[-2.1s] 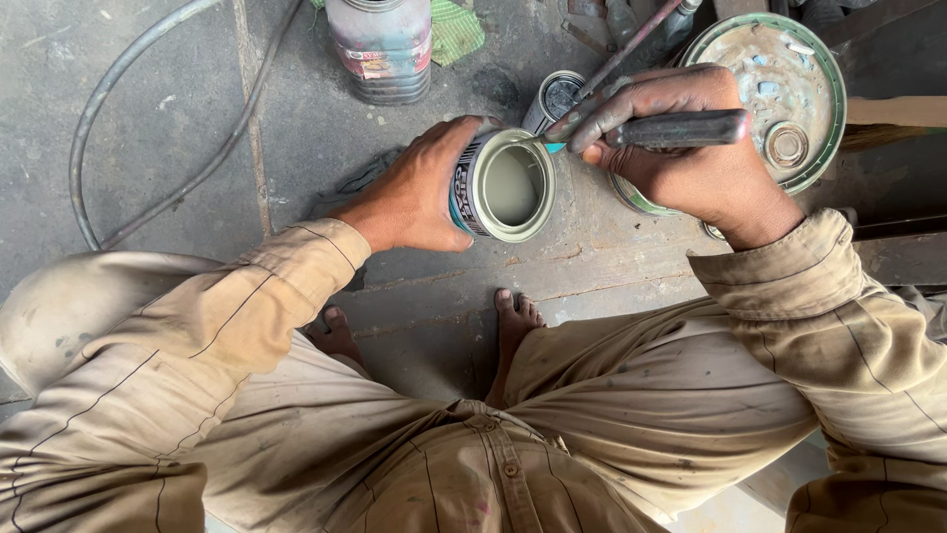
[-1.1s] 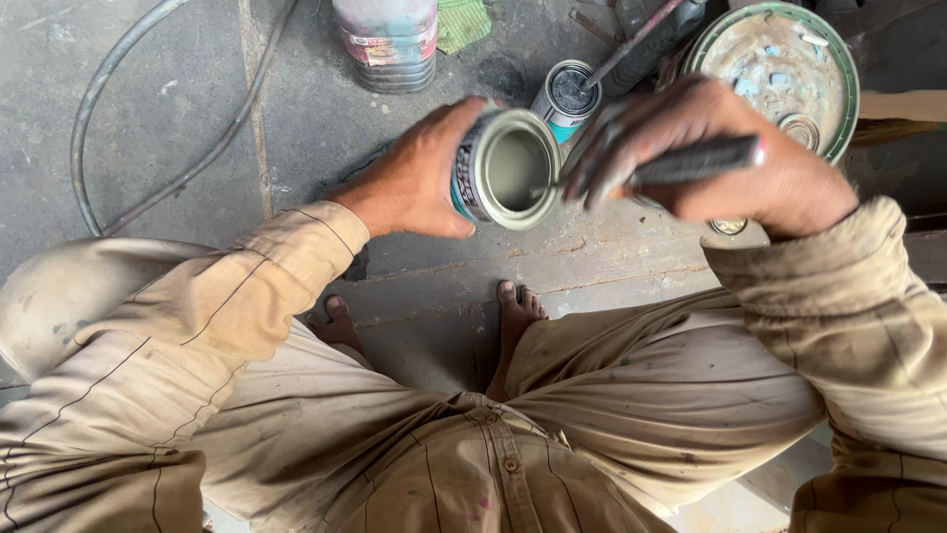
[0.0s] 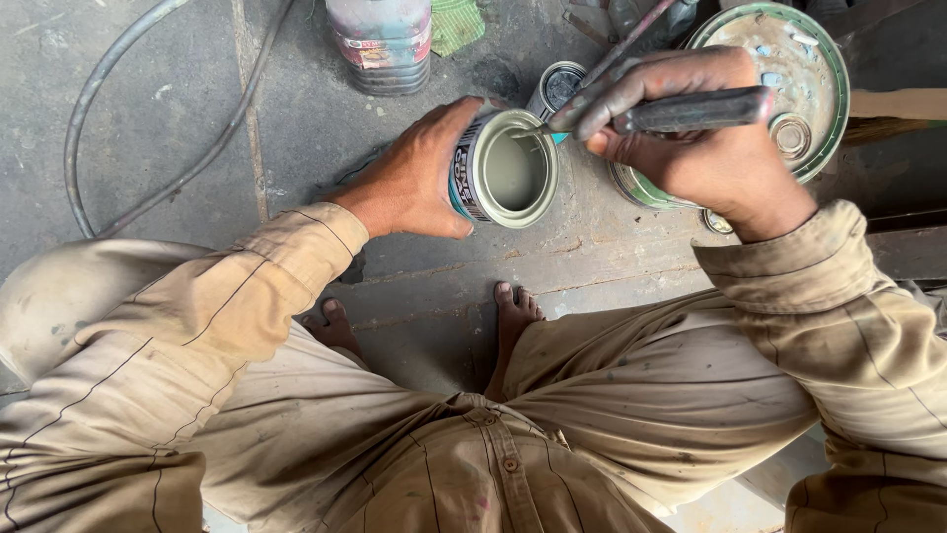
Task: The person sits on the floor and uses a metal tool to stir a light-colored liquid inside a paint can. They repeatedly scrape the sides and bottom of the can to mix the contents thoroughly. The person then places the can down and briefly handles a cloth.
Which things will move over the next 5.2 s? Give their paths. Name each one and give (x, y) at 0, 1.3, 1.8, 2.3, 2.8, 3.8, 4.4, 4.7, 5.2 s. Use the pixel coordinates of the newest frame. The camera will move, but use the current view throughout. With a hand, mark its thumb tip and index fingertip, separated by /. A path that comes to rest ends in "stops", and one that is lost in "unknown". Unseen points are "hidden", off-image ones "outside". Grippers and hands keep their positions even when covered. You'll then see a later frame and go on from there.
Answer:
open paint can with grey-green paint: (505, 167) (495, 154) (495, 152) (506, 172) (502, 157) (465, 95) (470, 92) (468, 94) (473, 118)
metal stirring tool with dark handle: (645, 117) (648, 164) (623, 176) (644, 135) (637, 111) (599, 104) (638, 68) (617, 150) (651, 113)
left hand: (467, 225)/(478, 97) (463, 216)/(473, 88) (466, 214)/(481, 94) (466, 228)/(481, 105) (465, 219)/(473, 92) (462, 154)/(414, 42) (470, 152)/(414, 36) (469, 155)/(417, 38) (462, 172)/(435, 55)
right hand: (591, 142)/(598, 134) (609, 188)/(596, 191) (609, 192)/(595, 193) (590, 153)/(595, 148) (594, 126)/(596, 115) (566, 125)/(563, 101) (596, 79)/(599, 59) (564, 161)/(569, 158) (606, 130)/(608, 122)

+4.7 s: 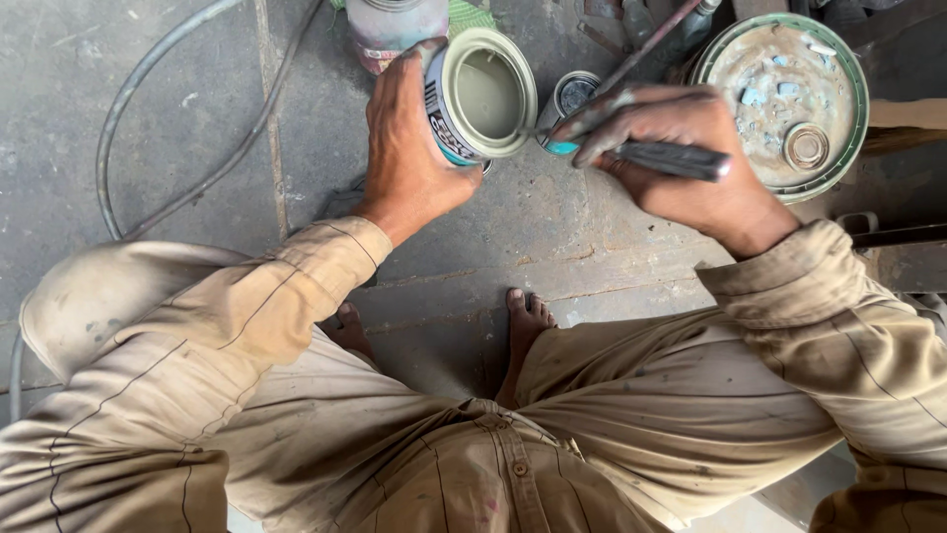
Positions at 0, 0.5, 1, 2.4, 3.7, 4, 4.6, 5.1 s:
open paint can with grey-green paint: (481, 98) (485, 121) (511, 158) (484, 97) (488, 98) (490, 98) (491, 104) (489, 107)
metal stirring tool with dark handle: (627, 151) (662, 114) (622, 127) (643, 78) (615, 154) (647, 113) (657, 75) (643, 142)
left hand: (481, 157)/(432, 44) (474, 173)/(449, 60) (487, 211)/(484, 98) (483, 164)/(429, 52) (483, 166)/(433, 53) (483, 164)/(434, 49) (483, 166)/(437, 51) (480, 172)/(436, 54)
right hand: (575, 162)/(580, 159) (617, 131)/(618, 123) (566, 138)/(570, 133) (609, 92)/(605, 76) (589, 161)/(586, 164) (599, 130)/(603, 117) (623, 88)/(619, 77) (603, 157)/(598, 154)

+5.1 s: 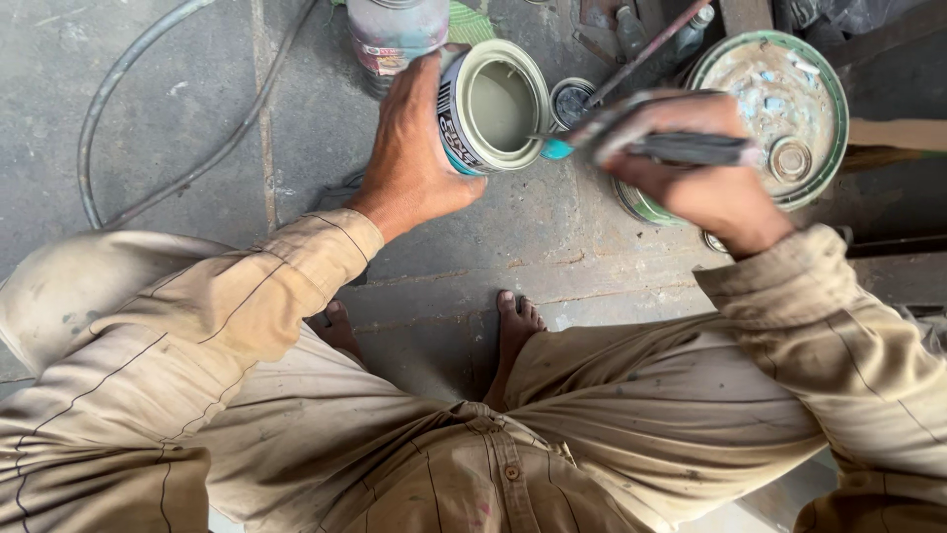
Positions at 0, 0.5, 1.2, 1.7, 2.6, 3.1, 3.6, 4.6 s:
open paint can with grey-green paint: (493, 107) (538, 88) (532, 107) (516, 134) (509, 184) (501, 168) (488, 130) (473, 97)
metal stirring tool with dark handle: (645, 145) (626, 88) (596, 76) (727, 20) (637, 131) (619, 120) (611, 97) (625, 74)
left hand: (482, 171)/(443, 52) (561, 188)/(499, 38) (546, 210)/(530, 57) (517, 204)/(508, 67) (485, 239)/(484, 114) (484, 228)/(484, 109) (483, 185)/(464, 68) (483, 163)/(426, 45)
right hand: (606, 159)/(602, 156) (579, 94)/(550, 91) (548, 83)/(517, 96) (695, 15)/(682, 7) (620, 160)/(600, 127) (592, 144)/(589, 116) (596, 102)/(580, 100) (633, 72)/(615, 61)

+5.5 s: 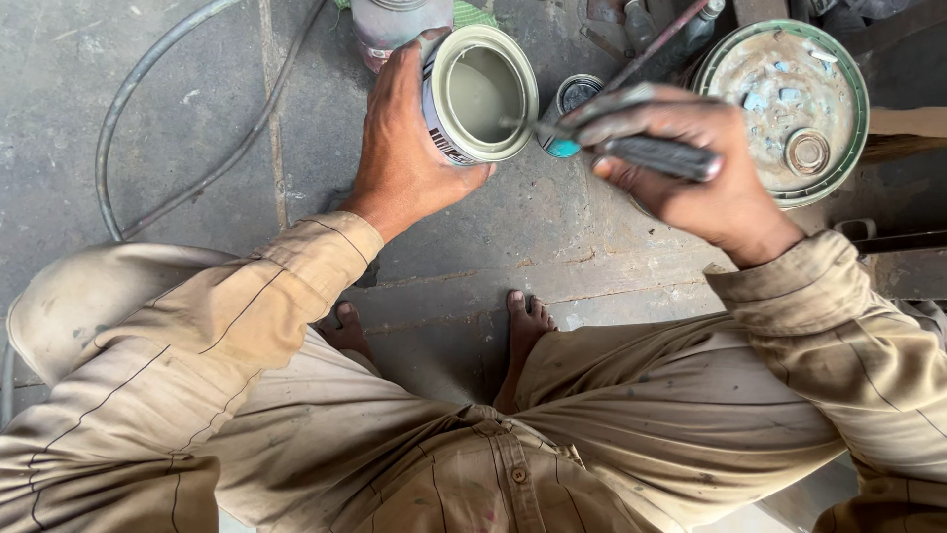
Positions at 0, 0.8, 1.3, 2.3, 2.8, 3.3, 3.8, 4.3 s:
open paint can with grey-green paint: (479, 95) (490, 107) (492, 116) (516, 164) (506, 166) (506, 201) (507, 205) (508, 169)
metal stirring tool with dark handle: (610, 145) (636, 98) (685, 81) (623, 108) (587, 187) (604, 244) (607, 249) (683, 165)
left hand: (493, 160)/(440, 40) (497, 169)/(448, 41) (495, 171)/(459, 51) (501, 220)/(490, 102) (488, 218)/(491, 107) (471, 256)/(503, 143) (474, 268)/(498, 139) (477, 234)/(491, 111)
right hand: (600, 176)/(593, 146) (643, 101)/(624, 90) (667, 83)/(664, 68) (599, 127)/(595, 106) (564, 211)/(552, 205) (633, 259)/(601, 262) (655, 271)/(608, 270) (661, 196)/(659, 182)

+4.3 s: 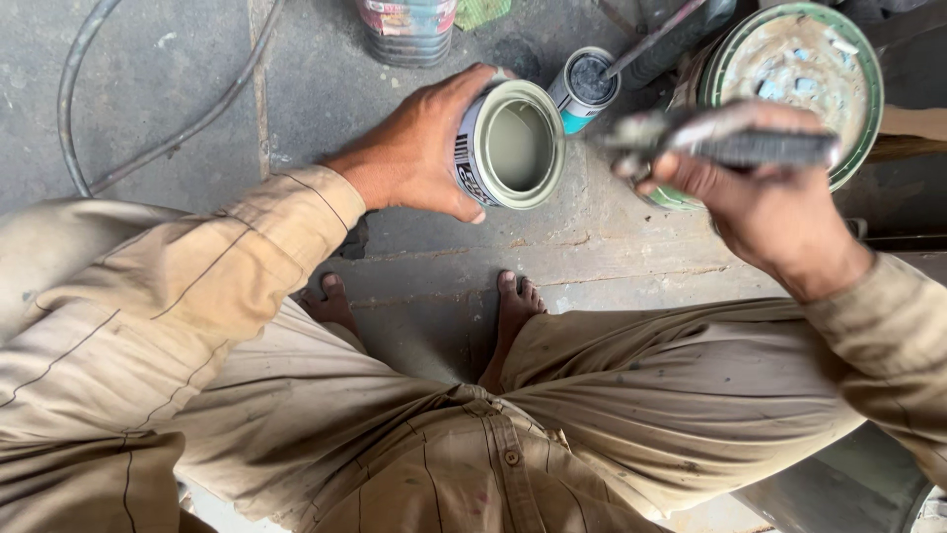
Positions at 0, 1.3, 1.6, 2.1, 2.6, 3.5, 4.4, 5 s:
open paint can with grey-green paint: (511, 144) (520, 141) (522, 156) (527, 164) (513, 121) (507, 85) (502, 89) (513, 101)
metal stirring tool with dark handle: (703, 145) (664, 123) (696, 107) (686, 113) (682, 89) (652, 87) (690, 129) (670, 169)
left hand: (475, 211)/(496, 79) (490, 206)/(505, 67) (490, 219)/(503, 77) (489, 231)/(516, 93) (495, 193)/(488, 51) (506, 150)/(461, 15) (499, 146)/(470, 14) (522, 160)/(499, 16)
right hand: (675, 177)/(676, 162) (660, 113)/(651, 108) (678, 120)/(687, 102) (643, 127)/(655, 104) (651, 93)/(666, 82) (646, 85)/(634, 80) (643, 143)/(656, 138) (649, 187)/(651, 178)

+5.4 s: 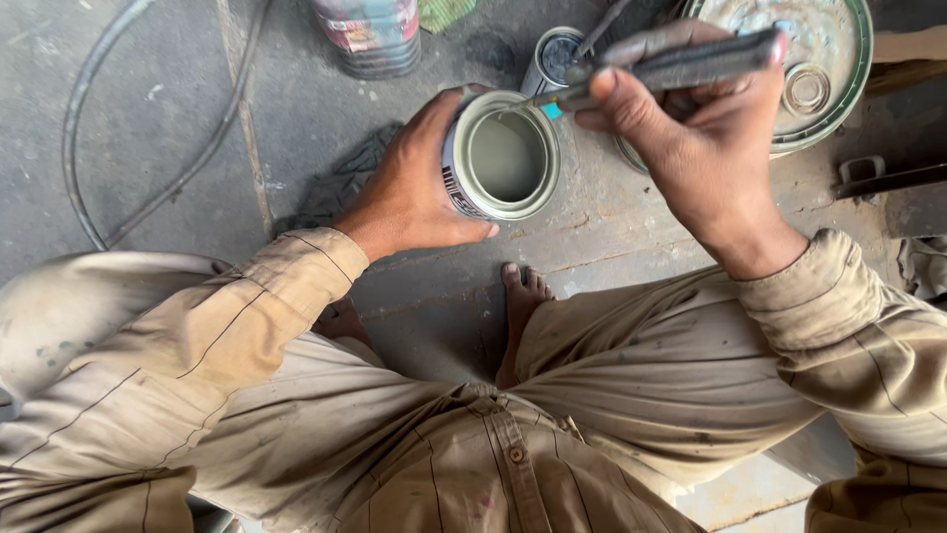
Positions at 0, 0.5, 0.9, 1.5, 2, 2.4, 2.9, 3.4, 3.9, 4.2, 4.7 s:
open paint can with grey-green paint: (500, 155) (509, 169) (498, 163) (491, 159) (492, 166) (498, 153) (488, 139) (468, 94) (477, 79) (474, 65) (485, 74)
metal stirring tool with dark handle: (645, 77) (619, 77) (586, 163) (632, 194) (665, 153) (655, 95) (637, 83) (621, 92) (627, 70) (633, 108) (656, 85)
left hand: (490, 224)/(477, 98) (495, 239)/(485, 105) (486, 234)/(480, 104) (479, 225)/(474, 100) (474, 229)/(475, 101) (485, 223)/(452, 85) (488, 215)/(452, 78) (481, 157)/(411, 43) (494, 142)/(423, 17) (493, 132)/outside (514, 147)/(443, 30)
right hand: (604, 83)/(609, 69) (578, 88)/(584, 67) (545, 182)/(545, 167) (611, 228)/(596, 217) (630, 184)/(621, 166) (611, 100)/(621, 85) (604, 86)/(610, 84) (582, 77)/(591, 95) (626, 43)/(603, 45) (594, 123)/(596, 111) (624, 115)/(625, 96)

